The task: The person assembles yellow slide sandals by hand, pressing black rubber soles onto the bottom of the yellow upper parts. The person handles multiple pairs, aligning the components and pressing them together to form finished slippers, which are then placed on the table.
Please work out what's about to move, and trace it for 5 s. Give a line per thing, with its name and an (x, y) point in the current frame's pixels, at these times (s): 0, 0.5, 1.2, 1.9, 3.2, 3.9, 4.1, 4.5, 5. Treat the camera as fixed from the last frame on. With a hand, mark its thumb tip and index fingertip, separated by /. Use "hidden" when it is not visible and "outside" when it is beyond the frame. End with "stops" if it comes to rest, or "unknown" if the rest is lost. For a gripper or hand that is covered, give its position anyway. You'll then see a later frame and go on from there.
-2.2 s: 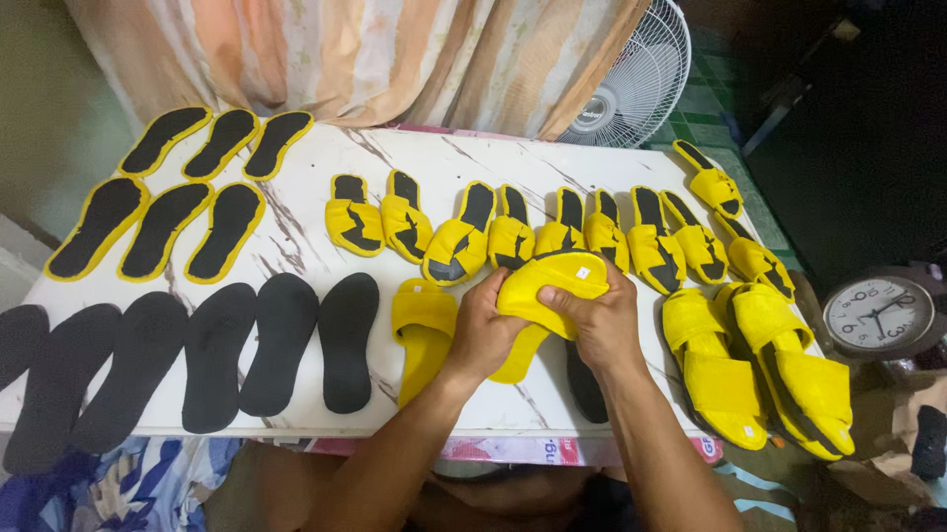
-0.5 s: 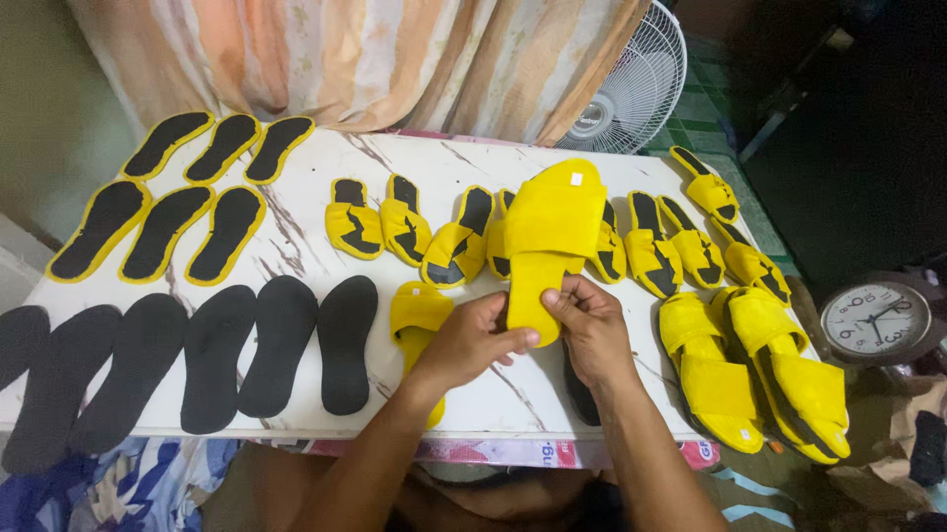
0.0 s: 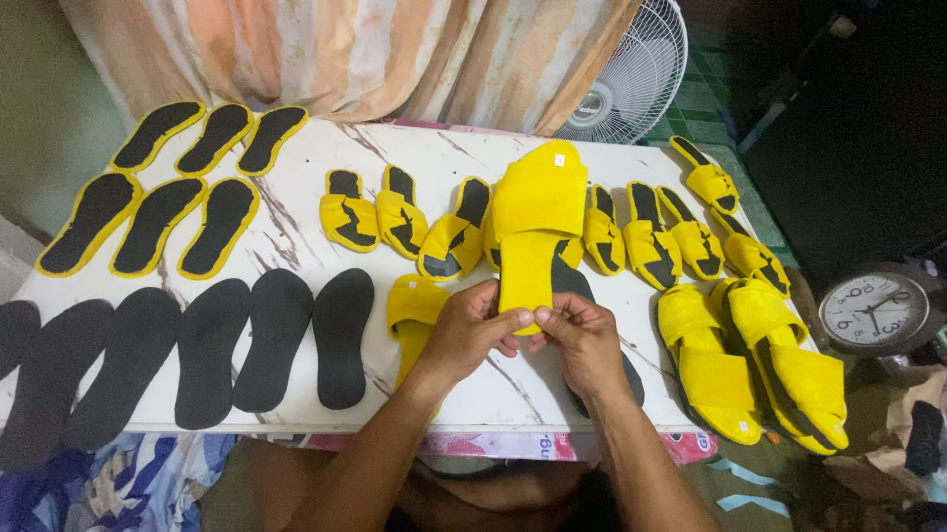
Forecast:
yellow slide sandal: (536, 229) (509, 251) (539, 313) (524, 307) (381, 271) (489, 292) (483, 284) (402, 195) (465, 193)
yellow slide sandal: (414, 322) (414, 322) (414, 322) (414, 322) (477, 365) (573, 312) (567, 302) (572, 277) (507, 303)
left hand: (529, 314)/(528, 307) (506, 273)/(501, 245) (537, 319)/(525, 290) (519, 321)/(527, 279) (318, 266)/(385, 257) (435, 283)/(494, 283) (430, 276)/(489, 275) (345, 211)/(402, 179) (444, 254)/(448, 187)
right hand: (540, 309)/(532, 304) (521, 334)/(516, 318) (552, 289)/(552, 266) (594, 222)/(572, 208) (505, 347)/(488, 286) (579, 333)/(586, 292) (577, 328)/(597, 277) (601, 285)/(640, 254) (527, 299)/(533, 292)

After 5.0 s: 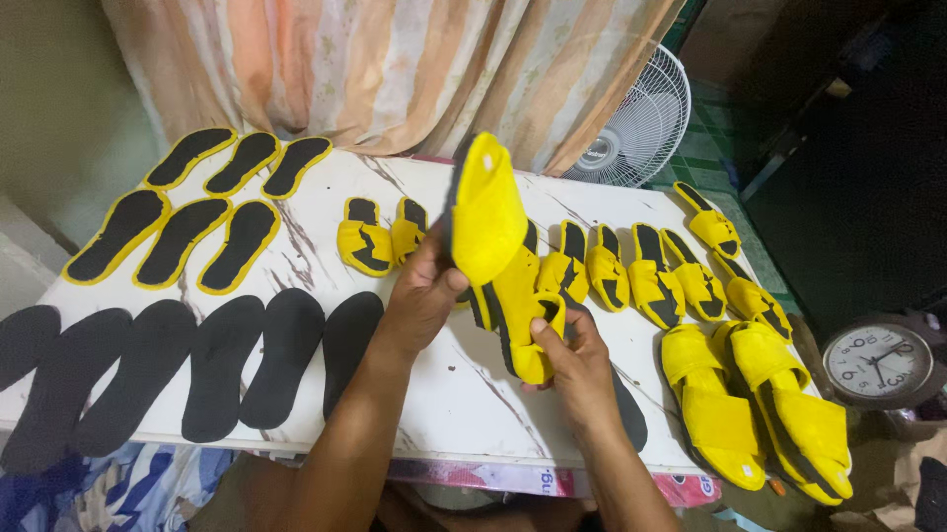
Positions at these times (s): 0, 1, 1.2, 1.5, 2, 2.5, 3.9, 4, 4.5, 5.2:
yellow slide sandal: (484, 219) (483, 269) (484, 278) (487, 283) (492, 281) (565, 280) (658, 356) stops
yellow slide sandal: (521, 322) (521, 338) (521, 348) (519, 352) (517, 345) (589, 370) (676, 423) stops
black rubber sole: (618, 399) (618, 399) (618, 399) (618, 399) (618, 399) hidden (595, 349) (583, 349) (558, 354) hidden
left hand: (464, 273)/(468, 212) (455, 268)/(465, 210) (497, 304)/(489, 217) (508, 313)/(497, 227) (492, 301)/(475, 252) (551, 310)/(586, 311) (559, 369)/(557, 350) (547, 370)/(544, 350) (506, 362)/(514, 344) (559, 309)/(573, 275)
right hand: (538, 321)/(542, 316) (529, 324)/(544, 318) (524, 333)/(538, 324) (523, 334)/(533, 325) (532, 331)/(525, 322) (560, 403)/(630, 318) (566, 383)/(578, 350) (553, 389)/(567, 355) (534, 394)/(549, 350) (601, 303)/(609, 261)

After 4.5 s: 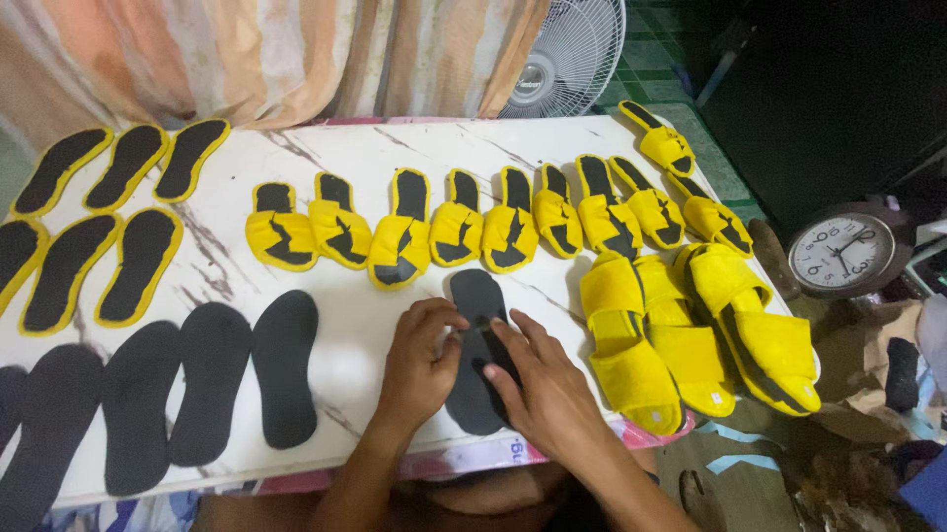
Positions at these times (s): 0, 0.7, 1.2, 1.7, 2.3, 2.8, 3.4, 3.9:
yellow sandal upper: (660, 140) (660, 140) (487, 254) (482, 230) (466, 272) (438, 260) (408, 269) (435, 344)
yellow sandal upper: (712, 217) (712, 217) (565, 367) (556, 321) (562, 341) (549, 272) (531, 236) (477, 289)
black rubber sole: (478, 349) hidden hidden hidden (472, 374) stops
left hand: (456, 338)/(461, 319) (509, 269)/(519, 230) (458, 276)/(492, 232) (457, 238)/(479, 212) (450, 275)/(455, 257) (420, 266)/(436, 240) (389, 267)/(398, 251) (425, 328)/(414, 319)
right hand: (487, 371)/(497, 321) (549, 259)/(553, 209) (499, 332)/(526, 279) (514, 306)/(522, 259) (577, 284)/(566, 267) (591, 236)/(624, 183) (589, 278)/(604, 247) (516, 362)/(516, 353)

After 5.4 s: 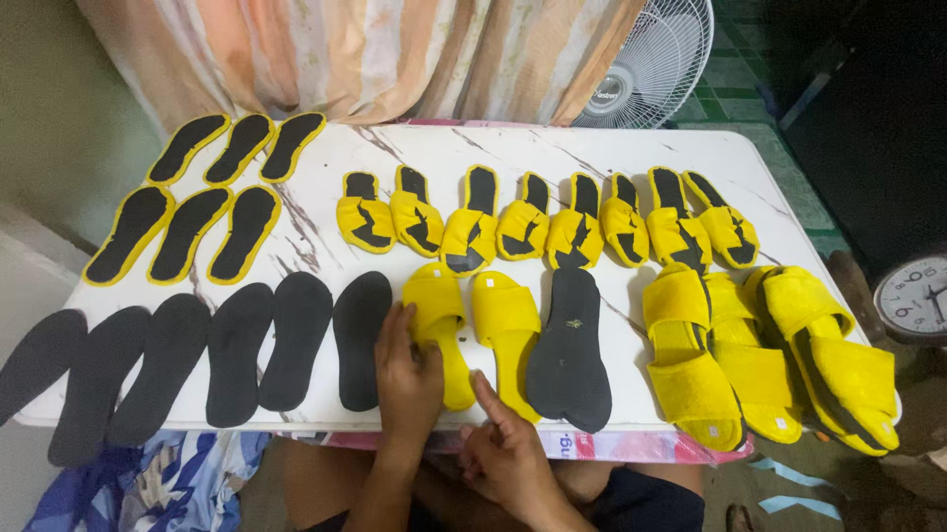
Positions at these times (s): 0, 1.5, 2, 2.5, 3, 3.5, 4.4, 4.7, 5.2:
yellow sandal upper: (440, 328) (412, 326) stops
yellow sandal upper: (507, 337) (502, 288) (517, 312) (523, 309) (524, 295) (527, 304) (522, 319) stops
left hand: (432, 345)/(408, 307) (490, 282)/(505, 233) (524, 307)/(538, 307) (489, 248)/(530, 246) (523, 253)/(525, 216) (518, 258)/(527, 236) (489, 228)/(543, 255) (501, 244)/(536, 262) (470, 227)/(550, 241)
right hand: (463, 435)/(474, 375) (570, 372)/(578, 345) (564, 330)/(560, 299) (568, 327)/(561, 311) (505, 376)/(564, 332) (523, 375)/(566, 347) (502, 392)/(565, 352) stops

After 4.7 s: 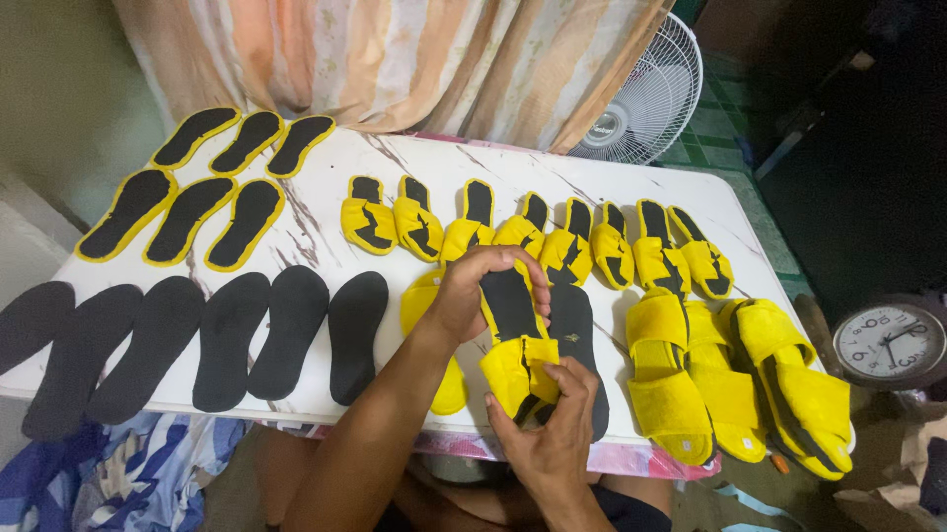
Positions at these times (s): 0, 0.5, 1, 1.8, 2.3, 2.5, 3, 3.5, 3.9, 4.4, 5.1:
yellow sandal upper: (516, 332) (517, 332) (478, 340) (454, 363) (433, 348) (430, 353) (464, 358) (484, 342) (492, 330) (498, 322) (508, 314)
black rubber sole: (574, 337) (574, 337) (574, 337) (584, 324) (512, 356) (502, 354) (486, 398) stops
black rubber sole: hidden hidden hidden (569, 351) (569, 351) (569, 351) (568, 332) (604, 334) (608, 339) (548, 348) (556, 340)
left hand: (504, 257)/(534, 277) (475, 240)/(548, 259) (450, 238)/(509, 253) (437, 264)/(490, 285) (404, 245)/(468, 264) (401, 248)/(466, 267) (448, 253)/(507, 278) (468, 242)/(528, 264) (468, 225)/(534, 250) (484, 221)/(545, 239) (498, 214)/(563, 238)
right hand: (492, 399)/(552, 364) (488, 402)/(550, 359) (542, 362)/(581, 328) (559, 344)/(607, 300) (491, 344)/(528, 300) (488, 337)/(523, 299) (530, 354)/(578, 308) (580, 320)/(600, 294) (636, 303)/(627, 270) (572, 335)/(585, 293) (585, 341)/(602, 302)

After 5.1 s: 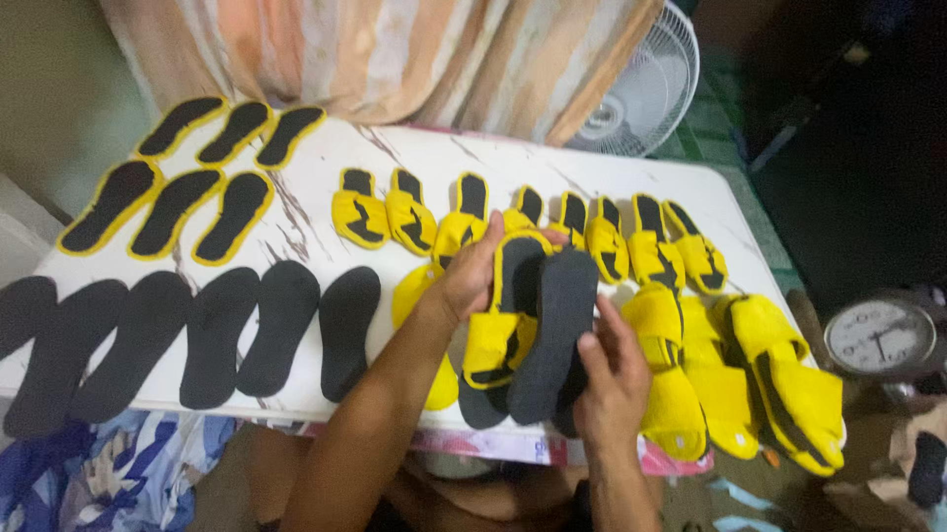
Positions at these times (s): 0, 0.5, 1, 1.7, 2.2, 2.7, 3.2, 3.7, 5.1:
yellow sandal upper: (503, 310) (516, 324) (516, 321) (519, 322) (512, 326) (517, 317) (560, 241) (509, 274) (515, 264)
black rubber sole: (553, 337) (542, 349) (540, 340) (547, 332) (535, 333) (550, 318) (561, 270) (515, 291) (516, 282)
left hand: (495, 209)/(560, 236) (524, 224)/(601, 257) (527, 227)/(596, 254) (537, 228)/(591, 260) (565, 270)/(570, 275) (554, 242)/(563, 248) (486, 255)/(486, 224) (489, 244)/(505, 231) (489, 210)/(535, 224)
right hand: (579, 339)/(597, 301) (560, 354)/(582, 319) (554, 348)/(577, 314) (552, 338)/(576, 307) (550, 337)/(571, 306) (543, 343)/(611, 282) (627, 296)/(680, 260) (556, 248)/(563, 219) (559, 268)/(586, 242)

